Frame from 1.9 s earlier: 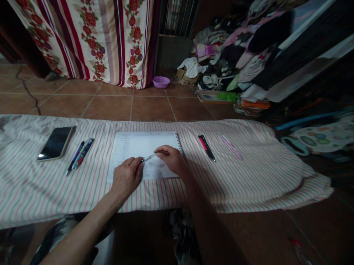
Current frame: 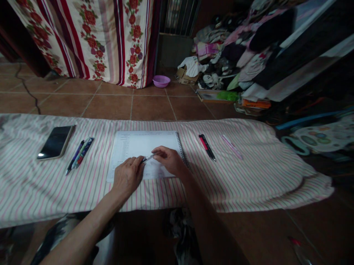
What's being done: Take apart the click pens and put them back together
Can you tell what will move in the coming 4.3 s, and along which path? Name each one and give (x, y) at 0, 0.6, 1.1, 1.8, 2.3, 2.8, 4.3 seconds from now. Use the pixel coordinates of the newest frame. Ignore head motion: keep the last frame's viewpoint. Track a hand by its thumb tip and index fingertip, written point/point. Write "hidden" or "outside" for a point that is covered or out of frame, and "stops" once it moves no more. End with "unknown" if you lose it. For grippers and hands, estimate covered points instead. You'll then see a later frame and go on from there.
right hand: (154, 157)/(151, 154) (154, 156)/(152, 155) (154, 155)/(152, 156) (154, 155)/(152, 155) (159, 152)/(157, 149) (167, 152)/(165, 150) (157, 157)/(156, 155)

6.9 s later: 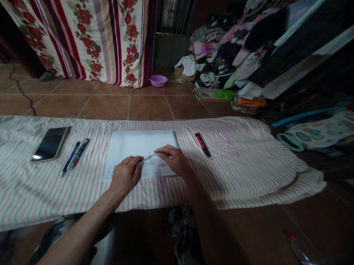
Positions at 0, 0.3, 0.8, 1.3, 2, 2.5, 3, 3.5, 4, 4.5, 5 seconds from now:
right hand: (158, 154)/(154, 153) (158, 155)/(153, 154) (157, 156)/(154, 154) (155, 157)/(152, 157) (154, 157)/(151, 156) (151, 156)/(152, 161) (146, 156)/(147, 163) (145, 158)/(142, 156) (145, 153)/(142, 155) (145, 153)/(146, 157) (146, 153)/(143, 150)

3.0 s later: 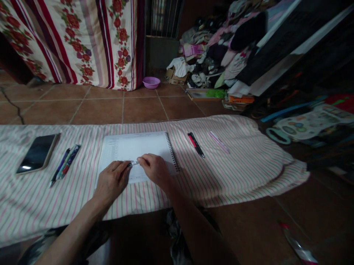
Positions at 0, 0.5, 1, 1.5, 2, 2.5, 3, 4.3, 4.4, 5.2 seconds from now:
right hand: (138, 159)/(140, 166) (138, 161)/(134, 159) (137, 156)/(135, 158) (138, 156)/(139, 160) (138, 156)/(136, 153) (140, 153)/(138, 150) (139, 153)/(139, 151) (137, 154)/(137, 156) (139, 152)/(137, 153) (142, 152)/(139, 150)

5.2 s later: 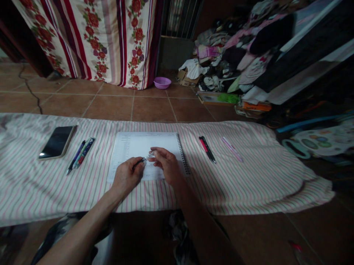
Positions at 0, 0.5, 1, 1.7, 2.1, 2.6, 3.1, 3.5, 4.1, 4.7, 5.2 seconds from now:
small pen tip cone: (152, 153) (153, 152) (156, 151) (159, 151) (155, 152) (158, 152) hidden hidden hidden hidden (156, 156)
right hand: (154, 151)/(152, 149) (156, 150)/(153, 148) (159, 149)/(156, 146) (159, 153)/(159, 151) (158, 153)/(154, 152) (158, 155)/(156, 153) (162, 158)/(157, 156) (163, 162)/(160, 154) (164, 164)/(160, 156) (177, 148)/(175, 144) (156, 159)/(155, 152)

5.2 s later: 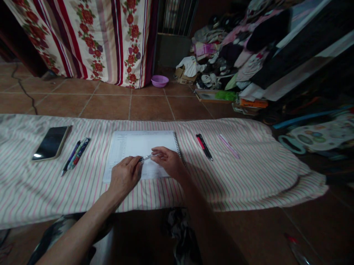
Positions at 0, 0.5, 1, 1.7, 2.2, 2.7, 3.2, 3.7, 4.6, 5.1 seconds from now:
click pen with black grip: (143, 159) (143, 159) (143, 159) (140, 158) (136, 155) (134, 154) (135, 154) (137, 155) stops
small pen tip cone: (152, 155) (151, 155) (152, 154) (156, 148) (153, 147) (153, 144) (156, 142) (152, 146) (145, 150) (144, 151)
left hand: (141, 164)/(142, 158) (141, 164)/(142, 159) (141, 164)/(141, 158) (138, 162)/(139, 157) (133, 161)/(135, 156) (131, 160)/(133, 156) (132, 161)/(134, 156) (134, 161)/(136, 157) stops
right hand: (152, 158)/(151, 151) (152, 157)/(148, 155) (155, 155)/(151, 153) (158, 150)/(156, 148) (155, 148)/(153, 145) (154, 145)/(151, 143) (156, 143)/(156, 142) (154, 145)/(153, 145) (149, 147)/(148, 147) (148, 149)/(145, 149)

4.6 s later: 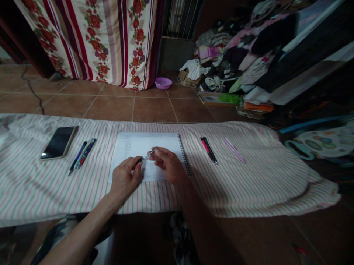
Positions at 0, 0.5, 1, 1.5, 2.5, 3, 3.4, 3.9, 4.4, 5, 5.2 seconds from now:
small pen tip cone: (150, 152) (150, 153) (149, 153) (149, 154) (149, 153) (154, 153) (157, 153) (161, 154) (159, 154) stops
right hand: (155, 150)/(153, 149) (153, 151)/(151, 151) (151, 153)/(148, 152) (150, 153)/(148, 153) (152, 153)/(149, 149) (163, 151)/(161, 148) (169, 160)/(165, 156) (164, 157)/(161, 154) (163, 155)/(159, 153) stops

